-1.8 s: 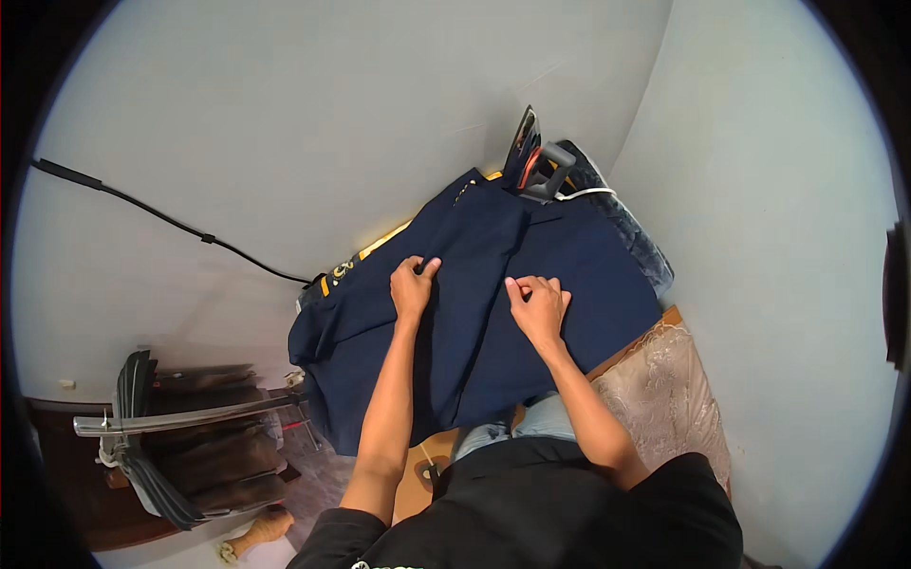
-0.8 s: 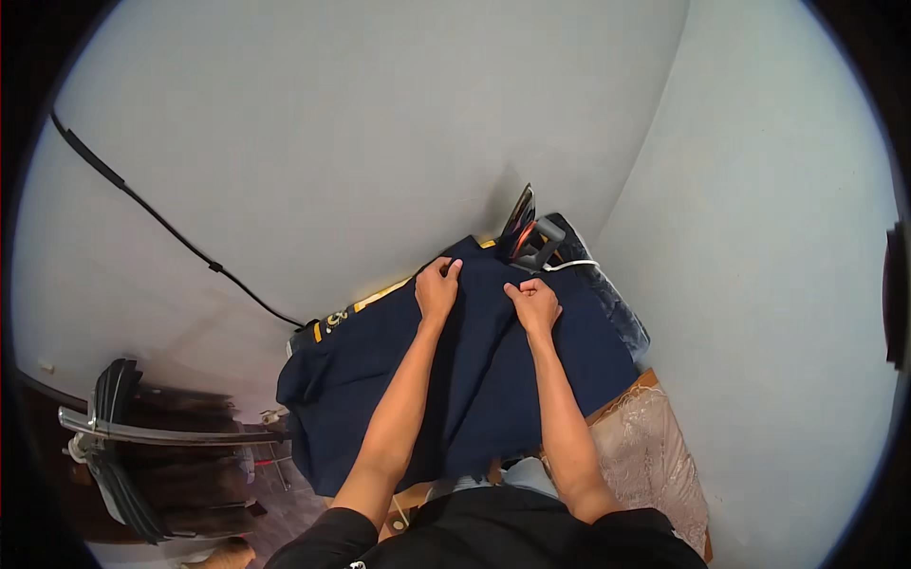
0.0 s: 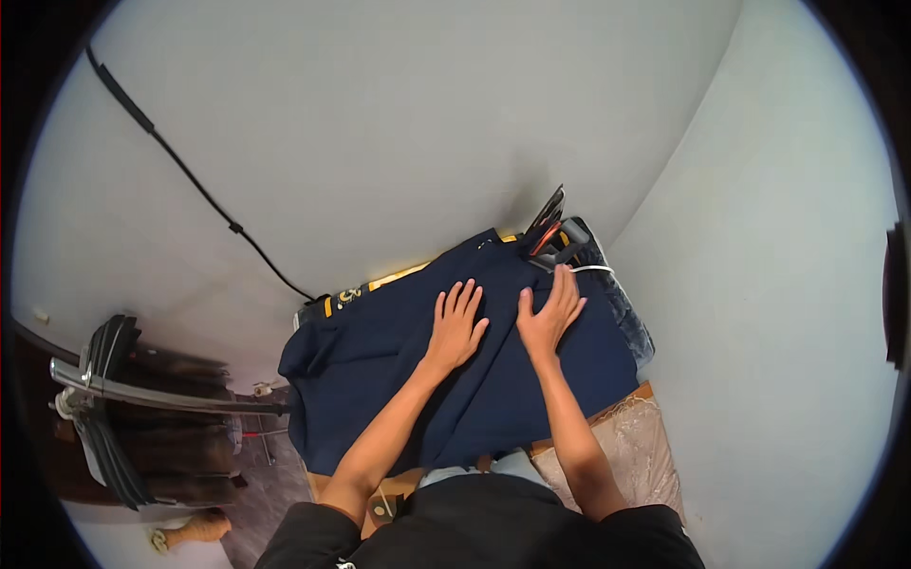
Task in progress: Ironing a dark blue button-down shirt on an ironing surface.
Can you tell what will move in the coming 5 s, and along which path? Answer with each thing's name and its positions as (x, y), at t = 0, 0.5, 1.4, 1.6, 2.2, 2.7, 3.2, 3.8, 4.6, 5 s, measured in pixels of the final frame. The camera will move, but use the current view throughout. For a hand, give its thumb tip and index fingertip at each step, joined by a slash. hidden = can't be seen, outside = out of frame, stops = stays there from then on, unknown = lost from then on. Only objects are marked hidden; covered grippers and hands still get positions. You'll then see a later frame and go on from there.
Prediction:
dark blue button-down shirt: (463, 363) (434, 367) (409, 374) (416, 374) (414, 372) (419, 367) (424, 364) (421, 371) (432, 376) (441, 365)
gray clothes iron: (554, 232) (554, 223) (449, 405) (439, 411) (420, 400) (406, 416) (402, 418) (403, 415) (448, 345) (508, 291)
left hand: (483, 322)/(475, 290) (436, 414)/(398, 390) (369, 442)/(360, 431) (369, 429)/(354, 425) (369, 425)/(362, 429) (362, 413)/(354, 417) (355, 408)/(351, 409) (364, 429)/(356, 425) (422, 388)/(408, 372) (444, 392)/(406, 361)
right hand: (523, 292)/(558, 266) (572, 226)/(597, 214) (480, 379)/(450, 358) (462, 385)/(440, 370) (434, 379)/(417, 366) (416, 394)/(403, 388) (417, 400)/(400, 391) (411, 391)/(399, 381) (463, 330)/(448, 311) (515, 280)/(507, 259)

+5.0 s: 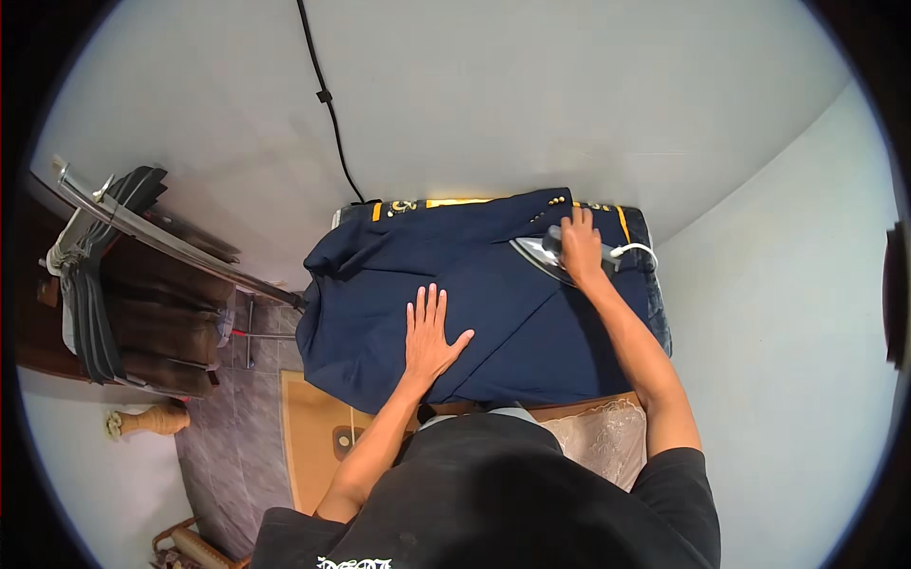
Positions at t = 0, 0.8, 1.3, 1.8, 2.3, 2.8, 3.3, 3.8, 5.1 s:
gray clothes iron: (561, 253) (570, 237) (565, 236) (559, 236) (520, 270) (473, 313) (449, 324) (452, 362) (454, 316)
left hand: (470, 331)/(442, 290) (472, 332)/(441, 290) (472, 333)/(440, 291) (396, 329)/(380, 314) (379, 326)/(374, 330) (385, 324)/(378, 328) (387, 323)/(382, 324) (388, 324)/(383, 325) (370, 305)/(362, 296)
right hand: (567, 246)/(566, 224) (577, 231)/(581, 214) (574, 226)/(576, 212) (573, 228)/(568, 215) (530, 262)/(519, 234) (483, 303)/(466, 282) (455, 316)/(442, 304) (458, 349)/(437, 341) (467, 302)/(444, 265)

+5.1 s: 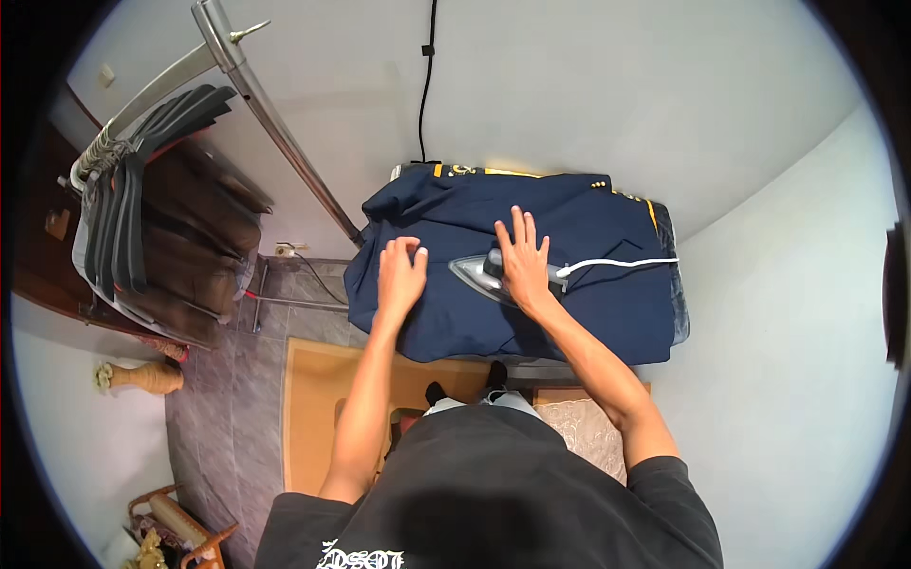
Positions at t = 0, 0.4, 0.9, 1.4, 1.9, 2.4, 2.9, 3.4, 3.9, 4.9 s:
gray clothes iron: (501, 275) (520, 258) (546, 253) (588, 233) (620, 223) (684, 195) (678, 204) (682, 206) (675, 201) (672, 208)
left hand: (424, 253)/(415, 245) (495, 302)/(464, 265) (489, 307)/(456, 271) (486, 310)/(453, 272) unknown
right hand: (512, 264)/(498, 225) (529, 253)/(519, 218) (554, 252)/(538, 216) (589, 223)/(582, 200) (620, 222)/(624, 198) (689, 215)/(696, 195) (678, 226)/(688, 216) (682, 228)/(691, 228) (672, 223)/(682, 217) (682, 231)/(703, 236)

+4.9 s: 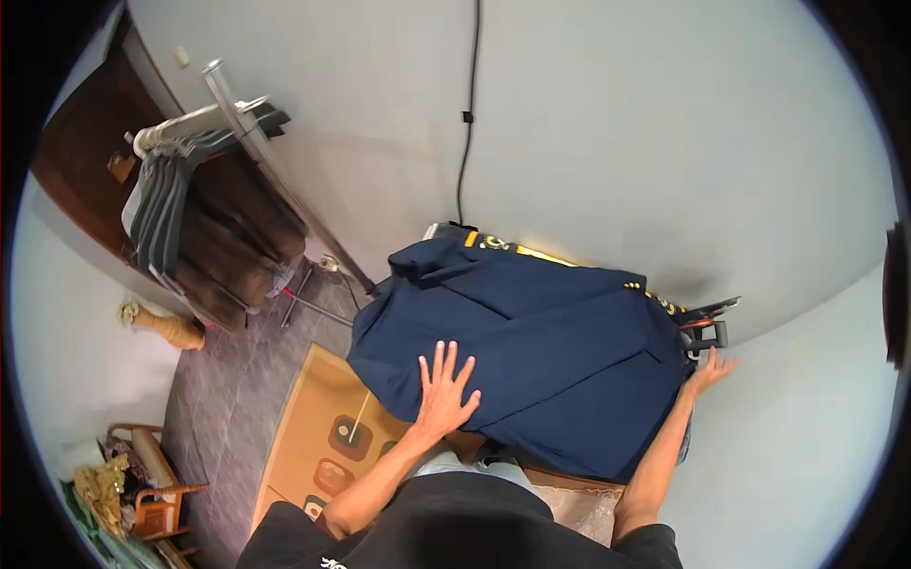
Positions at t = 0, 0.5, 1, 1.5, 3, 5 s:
dark blue button-down shirt: (520, 356) (520, 356) (540, 346) (578, 352) (621, 322) (806, 419)
left hand: (474, 393)/(467, 358) (345, 384)/(342, 366) (355, 371)/(356, 338) (488, 263)/(530, 233) (496, 185)/(506, 154) unknown
right hand: (712, 347)/(734, 356) (419, 372)/(437, 334) (391, 352)/(406, 341) (558, 383)/(586, 381) (709, 342)/(722, 345) unknown

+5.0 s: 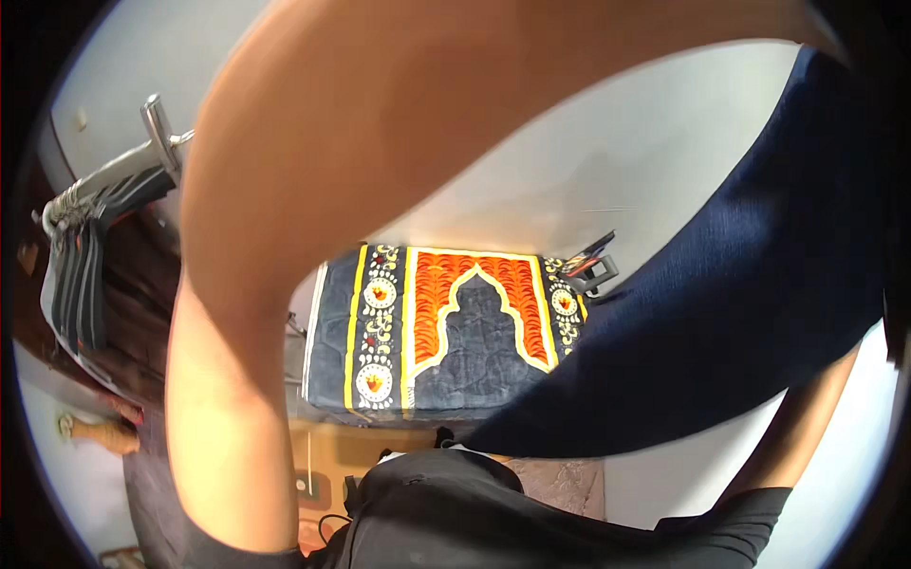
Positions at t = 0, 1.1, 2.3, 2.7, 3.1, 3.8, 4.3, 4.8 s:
dark blue button-down shirt: (740, 313) (463, 339) (470, 336) (471, 335) (469, 335) (472, 339) (476, 335) (485, 332)
gray clothes iron: (589, 266) (589, 266) (589, 266) (589, 266) (589, 266) (589, 266) (637, 243) (720, 263)
right hand: (829, 138)/(837, 124) (342, 230)/(342, 226) (538, 315)/(539, 307) (577, 255)/(584, 244) (607, 340)/(619, 337) (609, 320)/(634, 311) (646, 263)/(650, 251) (735, 299)/(736, 281)

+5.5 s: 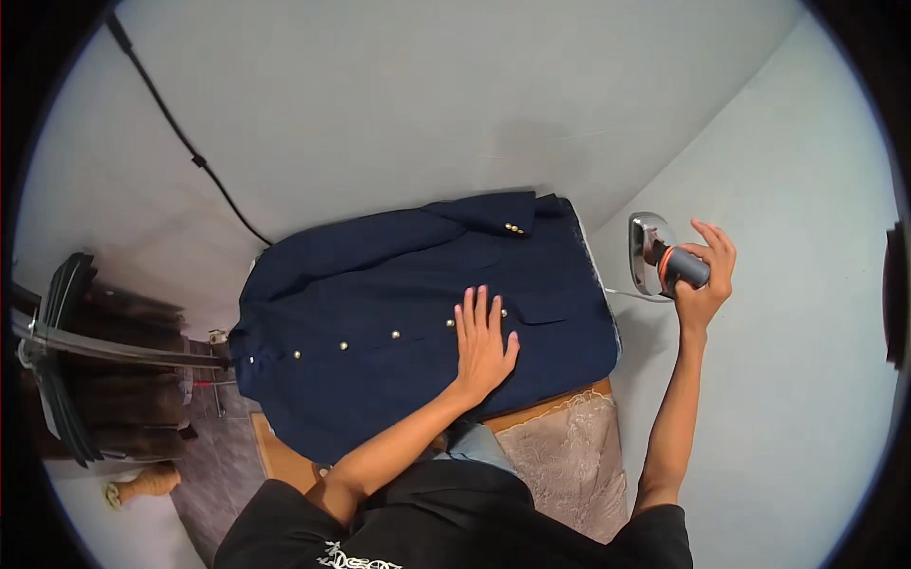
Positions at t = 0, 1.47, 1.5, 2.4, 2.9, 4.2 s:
dark blue button-down shirt: (424, 324) (409, 325) (409, 325) (394, 323) (393, 324) (391, 335)
gray clothes iron: (662, 260) (431, 272) (436, 270) (496, 260) (378, 407) (338, 413)
left hand: (517, 334)/(502, 295) (363, 279)/(362, 266) (367, 274)/(365, 258) (282, 356)/(275, 341) (294, 419)/(282, 423) (303, 427)/(300, 424)
right hand: (691, 274)/(686, 249) (435, 249)/(434, 237) (440, 244)/(440, 232) (539, 250)/(520, 220) (423, 383)/(397, 358) (375, 370)/(355, 351)

